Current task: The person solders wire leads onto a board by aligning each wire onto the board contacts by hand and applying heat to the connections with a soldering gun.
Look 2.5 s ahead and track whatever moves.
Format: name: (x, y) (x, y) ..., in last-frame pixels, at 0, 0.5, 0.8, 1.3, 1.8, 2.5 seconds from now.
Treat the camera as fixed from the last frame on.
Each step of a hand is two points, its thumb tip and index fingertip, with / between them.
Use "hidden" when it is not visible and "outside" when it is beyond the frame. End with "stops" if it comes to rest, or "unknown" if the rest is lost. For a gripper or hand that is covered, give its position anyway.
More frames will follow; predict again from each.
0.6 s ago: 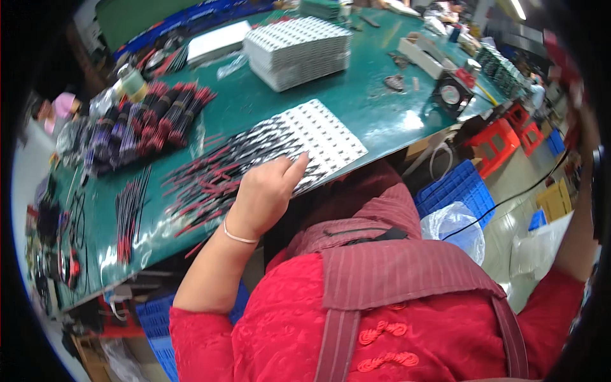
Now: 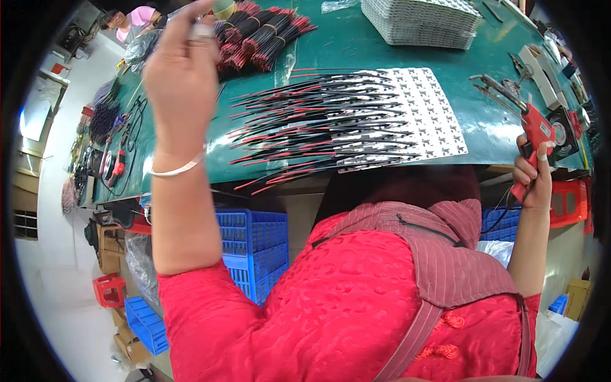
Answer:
red soldering gun: (535, 126) (516, 98) (513, 100) (503, 98) stops
left hand: (205, 27)/(211, 1) (214, 111)/(211, 79) (198, 115)/(202, 84) (187, 123)/(187, 118) (188, 117)/(188, 112) (190, 109)/(190, 109)
right hand: (545, 145)/(526, 132) (523, 110)/(505, 99) (523, 114)/(504, 101) (515, 109)/(491, 103) (510, 106)/(490, 95) (508, 107)/(490, 96)

